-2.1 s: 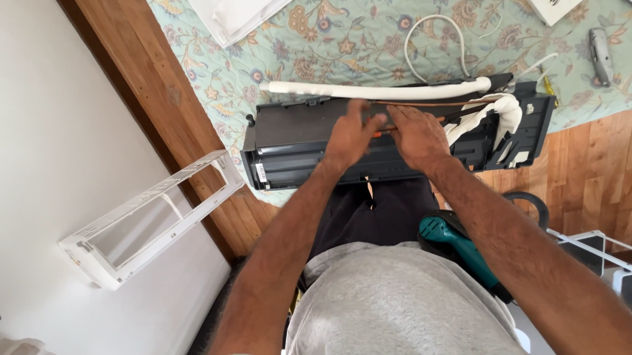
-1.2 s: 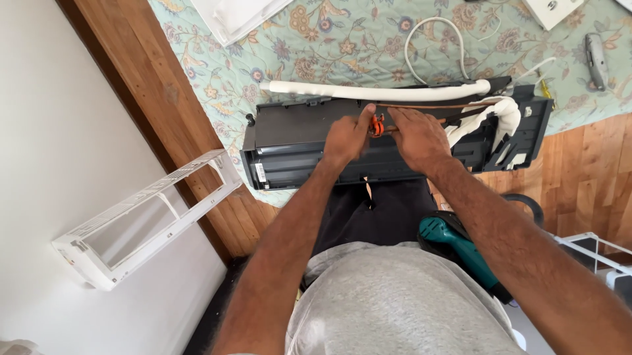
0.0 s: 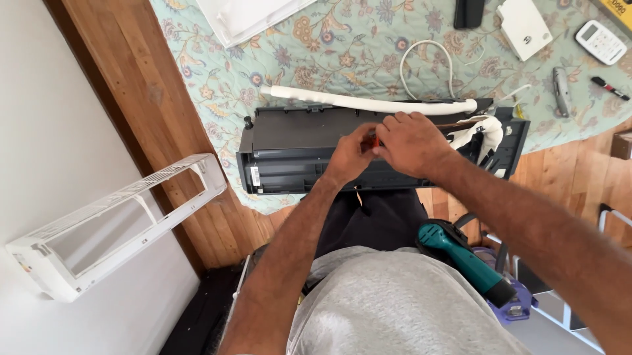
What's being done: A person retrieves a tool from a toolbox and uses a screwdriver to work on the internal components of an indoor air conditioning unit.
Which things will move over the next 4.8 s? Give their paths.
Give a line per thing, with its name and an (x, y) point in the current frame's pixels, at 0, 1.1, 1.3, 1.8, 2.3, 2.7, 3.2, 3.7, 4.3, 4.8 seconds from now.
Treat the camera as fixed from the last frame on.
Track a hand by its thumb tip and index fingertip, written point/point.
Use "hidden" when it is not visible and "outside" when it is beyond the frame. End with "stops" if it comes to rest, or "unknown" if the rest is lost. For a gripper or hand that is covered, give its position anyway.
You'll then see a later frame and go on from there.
left hand: (380, 145)/(380, 128) (386, 130)/(378, 137) (376, 123)/(375, 145) (382, 138)/(379, 124) (377, 127)/(374, 139) (387, 158)/(380, 126) (370, 117)/(377, 152) (380, 129)/(374, 132) (392, 137)/(378, 143) (379, 155)/(391, 120)
right hand: (377, 146)/(387, 136) (391, 141)/(389, 124) stops

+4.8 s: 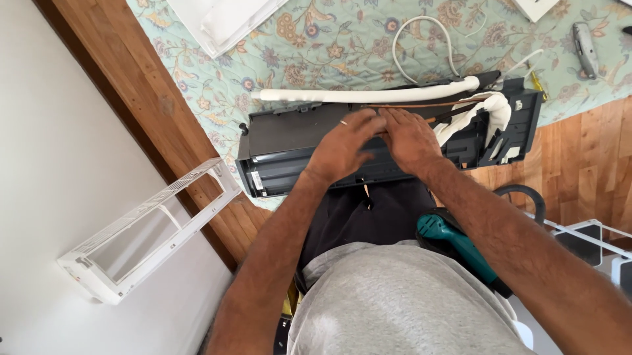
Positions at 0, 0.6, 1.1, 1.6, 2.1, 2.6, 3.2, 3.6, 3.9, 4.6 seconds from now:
orange mini pipe cutter: (369, 136) (370, 136) (369, 136) (368, 134) (362, 137) (369, 126) (365, 130) (347, 140) (364, 175) (385, 193)
left hand: (372, 151)/(380, 115) (375, 110)/(374, 147) (370, 122)/(368, 122) (372, 144)/(372, 118) (374, 139)/(371, 119) (374, 137)/(372, 115) (365, 116)/(368, 135) (359, 135)/(359, 137) (360, 164)/(359, 154) (329, 133)/(325, 122)
right hand: (383, 134)/(383, 112) (384, 136)/(382, 114) (385, 133)/(383, 111) (384, 130)/(382, 115) (368, 141)/(380, 131) (372, 135)/(384, 143) (392, 133)/(392, 136) (393, 130)/(383, 123) (366, 154)/(358, 155) (373, 178)/(372, 185)

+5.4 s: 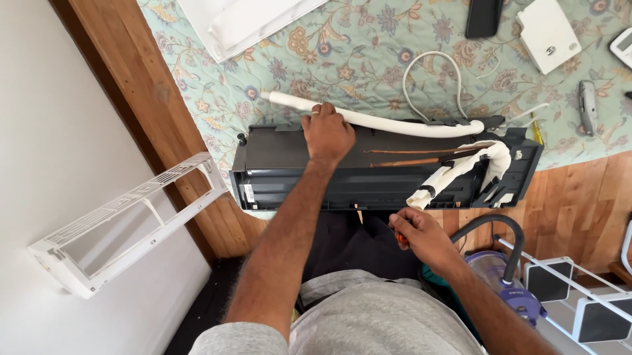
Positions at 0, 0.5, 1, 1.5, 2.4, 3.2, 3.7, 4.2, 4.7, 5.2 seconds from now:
orange mini pipe cutter: (401, 237) (407, 245) (396, 239) (392, 225) hidden (419, 168) (397, 144) (380, 148) (383, 147) (386, 144)
thin copper pipe: (427, 151) (427, 151) (427, 151) (427, 151) (430, 152) (437, 132) (460, 144) (455, 147) hidden hidden
left hand: (347, 125)/(340, 125) (344, 142)/(339, 136) (259, 299)/(253, 286) (362, 224)/(364, 213) (376, 150)/(380, 149) (391, 154)/(384, 117) (395, 164)/(379, 133) (377, 149)/(379, 137) (383, 146)/(384, 132) (381, 143)/(386, 131)
right hand: (394, 216)/(392, 232) (401, 223)/(400, 230) (386, 218)/(384, 232) (400, 218)/(391, 202) (389, 180)/(393, 159) (425, 165)/(422, 149) (404, 142)/(404, 131) (382, 145)/(389, 140) (390, 143)/(389, 129) (394, 147)/(392, 134)

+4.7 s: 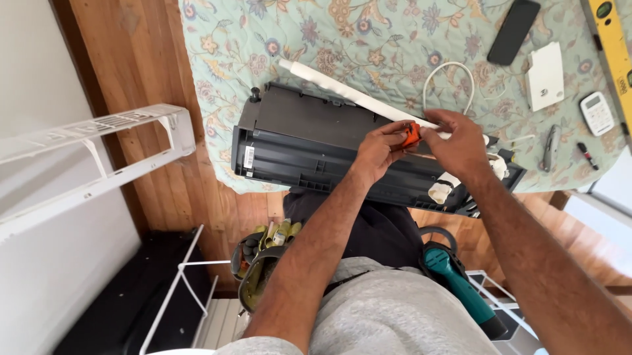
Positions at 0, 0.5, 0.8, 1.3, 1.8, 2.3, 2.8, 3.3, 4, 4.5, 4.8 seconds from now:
orange mini pipe cutter: (411, 135) (412, 133) (411, 135) (410, 135) (410, 135) (407, 140) (408, 137) (407, 133) (410, 136) (409, 127) (411, 111)
left hand: (410, 135)/(412, 122) (406, 131)/(413, 121) (406, 134)/(411, 122) (404, 133)/(409, 122) (403, 134)/(408, 123) (403, 134)/(408, 124) (404, 133)/(408, 122) (405, 131)/(409, 121) (406, 133)/(411, 121) (418, 139)/(411, 118) (420, 123)/(414, 109)
right hand: (425, 132)/(424, 118) (424, 137)/(423, 125) (421, 132)/(424, 128) (417, 134)/(424, 131) (416, 133)/(425, 132) (412, 128)/(427, 144) (415, 124)/(429, 145) (416, 127)/(427, 133) (415, 122)/(425, 147) (425, 134)/(418, 127) (415, 141)/(431, 122)

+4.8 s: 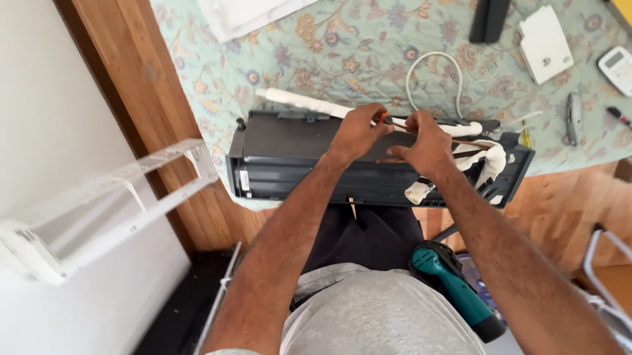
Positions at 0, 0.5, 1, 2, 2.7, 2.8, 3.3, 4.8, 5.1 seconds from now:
orange mini pipe cutter: (382, 118) (381, 130) (372, 142) (376, 137) (371, 134) (372, 131) (381, 126) (385, 125) (375, 135)
thin copper pipe: (405, 127) (450, 144) (450, 148) hidden (446, 144) (446, 144) (443, 142) (451, 145) (448, 145)
left hand: (392, 129)/(386, 116) (392, 116)/(379, 134) (380, 129)/(370, 136) (380, 152)/(382, 124) (383, 136)/(383, 120) (382, 139)/(381, 121) (392, 112)/(383, 131) (394, 135)/(387, 116) (372, 128)/(370, 136)
right hand: (390, 148)/(404, 126) (386, 147)/(395, 138) (391, 145)/(397, 128) (380, 140)/(388, 131) (381, 123)/(392, 148) (382, 121)/(391, 150) (383, 154)/(387, 135) (393, 154)/(391, 141) (393, 154)/(392, 142)

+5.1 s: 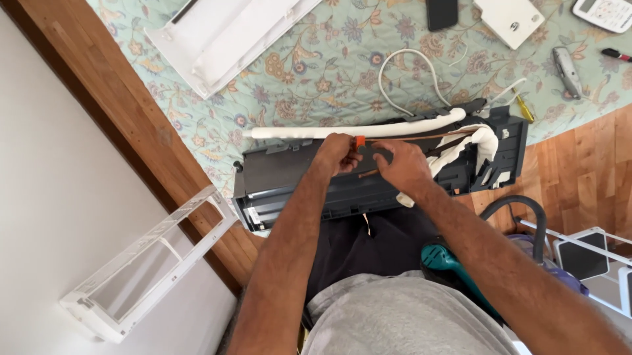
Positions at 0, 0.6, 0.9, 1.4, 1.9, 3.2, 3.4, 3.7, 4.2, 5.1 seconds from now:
left hand: (353, 137)/(354, 145) (365, 157)/(364, 139) (362, 153)/(362, 136) (361, 148)/(362, 135) (368, 128)/(363, 145) (357, 123)/(366, 154) (363, 120)/(355, 120) (360, 123)/(361, 140) (364, 153)/(364, 134) (362, 148)/(363, 133)
right hand: (377, 157)/(374, 145) (372, 154)/(372, 143) (358, 153)/(366, 141) (357, 139)/(372, 161) (375, 156)/(380, 142) (375, 155)/(379, 144) (376, 155)/(380, 142) (376, 157)/(380, 144) (377, 148)/(384, 148) (358, 136)/(373, 160)

